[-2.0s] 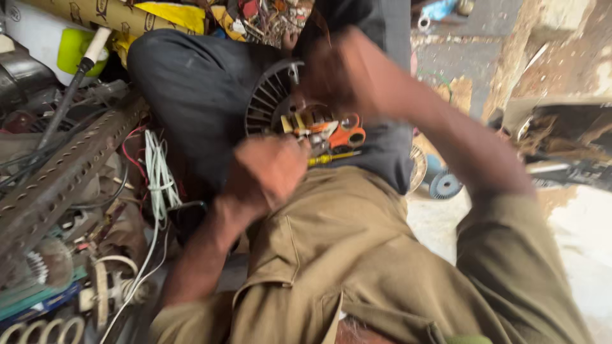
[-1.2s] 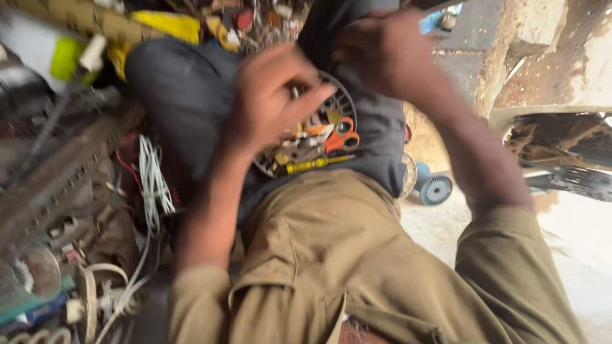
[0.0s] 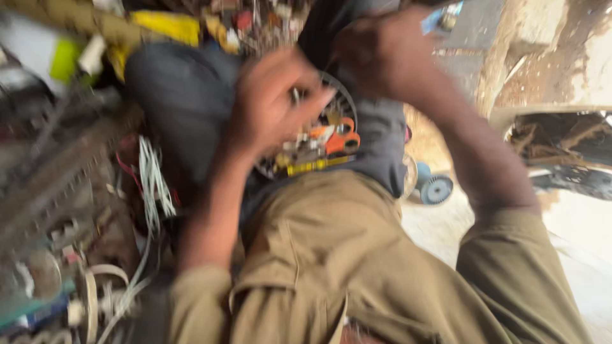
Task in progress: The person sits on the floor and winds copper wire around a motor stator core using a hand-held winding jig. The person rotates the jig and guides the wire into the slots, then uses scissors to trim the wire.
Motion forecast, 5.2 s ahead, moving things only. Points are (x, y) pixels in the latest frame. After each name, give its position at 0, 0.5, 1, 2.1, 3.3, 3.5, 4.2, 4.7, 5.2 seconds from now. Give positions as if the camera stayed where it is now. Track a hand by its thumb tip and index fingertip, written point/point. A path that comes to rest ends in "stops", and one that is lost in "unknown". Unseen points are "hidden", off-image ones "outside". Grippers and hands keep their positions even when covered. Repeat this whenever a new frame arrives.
motor stator core with shaft and copper coils: (311, 125) (313, 121) (304, 126) (303, 125) (304, 125) (322, 114) (306, 118) (321, 113) (325, 111)
thin copper wire: (338, 15) (336, 16) (326, 37) (337, 56) (341, 38) hidden hidden hidden hidden
left hand: (317, 100)/(302, 94) (295, 134)/(281, 140) (297, 162)/(294, 155) (310, 147)/(303, 145) (308, 159)/(308, 151) (302, 101)/(290, 100) (346, 83)/(329, 73) (313, 94)/(296, 90) (308, 124)/(295, 132)
right hand: (333, 72)/(330, 66) (319, 73)/(313, 70) (326, 118)/(314, 111) (343, 133)/(338, 121) (339, 140)/(337, 126) (332, 61)/(330, 54) (358, 85)/(356, 77) (334, 53)/(337, 47) (324, 70)/(319, 64)

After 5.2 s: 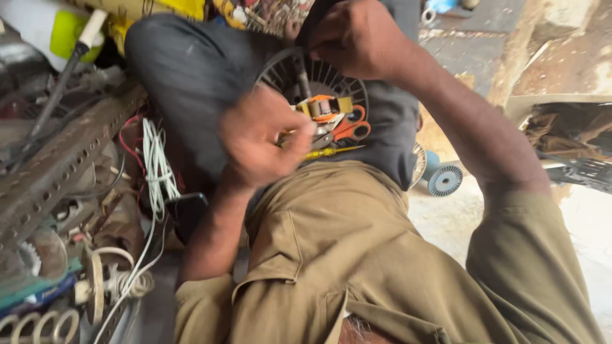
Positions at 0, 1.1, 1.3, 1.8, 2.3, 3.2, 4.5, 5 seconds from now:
motor stator core with shaft and copper coils: (322, 108) (307, 111) (314, 107) (320, 106) (321, 104) (317, 104) (319, 109) (316, 117)
thin copper wire: hidden (329, 11) hidden hidden hidden hidden (329, 35) (265, 18)
left hand: (304, 120)/(291, 127) (312, 140)/(309, 136) (319, 81)/(308, 74) (300, 107)/(293, 105) (303, 129)/(291, 134) (335, 78)/(326, 66) (284, 133)/(271, 116) (320, 135)/(300, 117)
right hand: (322, 66)/(318, 60) (324, 96)/(331, 84) (346, 51)/(346, 43) (329, 54)/(323, 43) (327, 74)/(317, 64) (362, 137)/(365, 133) (349, 15)/(346, 20) (321, 106)/(305, 106)

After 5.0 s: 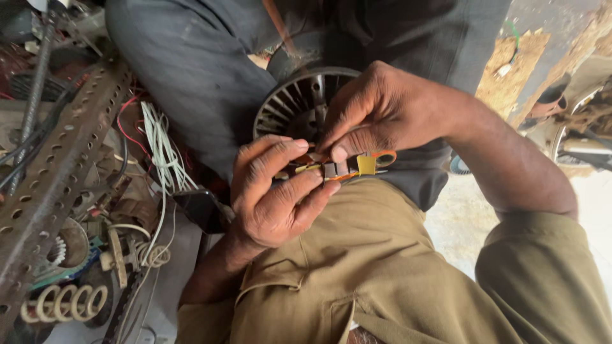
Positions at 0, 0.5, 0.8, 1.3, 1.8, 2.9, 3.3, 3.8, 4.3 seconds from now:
motor stator core with shaft and copper coils: (332, 167) (335, 156) (332, 136) (331, 143) (325, 178) (333, 109) (333, 105) (334, 105) (323, 83)
thin copper wire: (283, 33) (342, 45) (362, 52) (349, 42) (347, 88) (348, 10) (341, 16) (314, 12) (373, 27)
left hand: (334, 183)/(313, 172) (342, 171)/(323, 122) (341, 157)/(333, 121) (335, 164)/(334, 138) (323, 204)/(331, 195) (332, 140)/(322, 109) (325, 130)/(316, 126) (322, 130)/(319, 119) (341, 50)/(338, 32)
right hand: (340, 157)/(321, 150) (365, 171)/(350, 126) (350, 148)/(352, 116) (350, 157)/(352, 123) (349, 202)/(349, 180) (354, 120)/(348, 81) (341, 116)/(335, 81) (357, 73)/(353, 62) (383, 66)/(390, 58)

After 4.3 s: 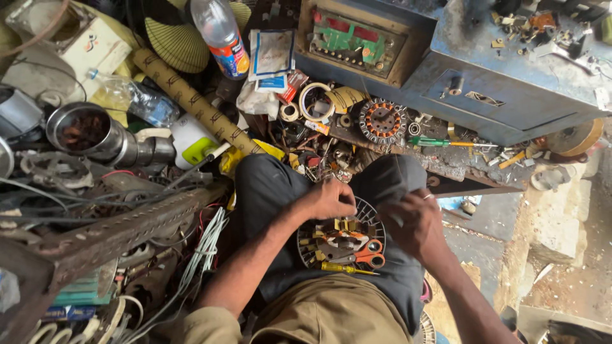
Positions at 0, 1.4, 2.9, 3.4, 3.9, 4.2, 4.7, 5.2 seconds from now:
motor stator core with shaft and copper coils: (341, 229) (349, 235) (361, 236) (354, 236) (356, 239) (353, 245) (362, 238) (356, 238)
thin copper wire: (375, 196) hidden (390, 181) (382, 193) (387, 197) (370, 201) (388, 184) (377, 195)
left hand: (355, 210)/(353, 205) (335, 247)/(328, 245) (351, 237)/(346, 232) (356, 275)/(363, 263) (365, 215)/(355, 209) (356, 218)/(349, 214) (347, 252)/(345, 245) (354, 260)/(353, 254)
right hand: (380, 215)/(383, 211) (350, 216)/(352, 209) (372, 214)/(372, 207) (380, 281)/(364, 262) (416, 185)/(416, 186) (388, 275)/(374, 263) (368, 213)/(368, 208) (377, 263)/(376, 257)

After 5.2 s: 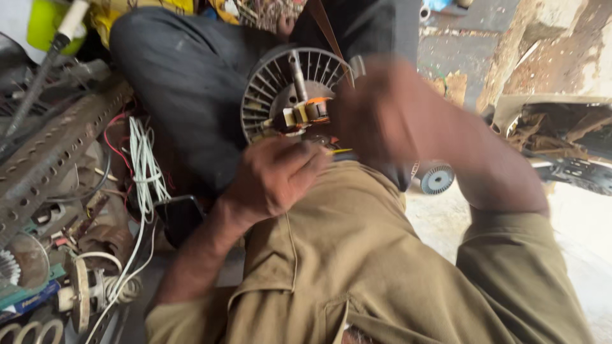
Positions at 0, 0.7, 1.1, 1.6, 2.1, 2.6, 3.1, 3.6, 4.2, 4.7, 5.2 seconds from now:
thin copper wire: (328, 33) (323, 8) hidden hidden hidden outside outside (329, 27) (327, 33) hidden hidden
left hand: (315, 143)/(311, 138) (301, 140)/(296, 138) (330, 87)/(322, 78) (341, 78)/(329, 63) (319, 88)/(304, 81) (302, 118)/(291, 112) (300, 141)/(295, 144) (312, 135)/(309, 126) (303, 139)/(301, 143) (306, 91)/(296, 89) (322, 76)/(314, 67)
right hand: (345, 139)/(342, 131) (335, 92)/(321, 80) (381, 149)/(382, 145) (363, 118)/(348, 109) (345, 56)/(344, 49) (331, 65)/(329, 55) (333, 96)/(328, 91) (349, 132)/(338, 121) (336, 129)/(330, 124) (364, 151)/(357, 140) (358, 133)/(356, 126)

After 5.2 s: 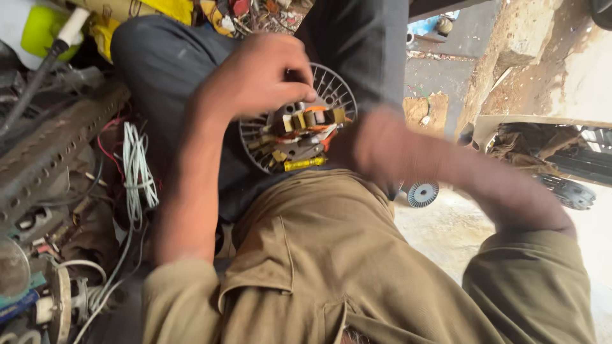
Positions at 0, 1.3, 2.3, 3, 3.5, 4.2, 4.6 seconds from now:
thin copper wire: hidden hidden hidden hidden (303, 43) (320, 35) (331, 31)
left hand: (322, 94)/(315, 86) (312, 145)/(308, 142) (340, 83)/(330, 72) (325, 110)/(316, 105) (331, 92)/(331, 83) (314, 138)/(312, 135) (331, 89)/(315, 72)
right hand: (352, 148)/(350, 141) (343, 138)/(342, 131) (365, 146)/(360, 140) (358, 155)/(348, 145) (367, 152)/(365, 143) (328, 133)/(321, 129) (355, 126)/(348, 120)

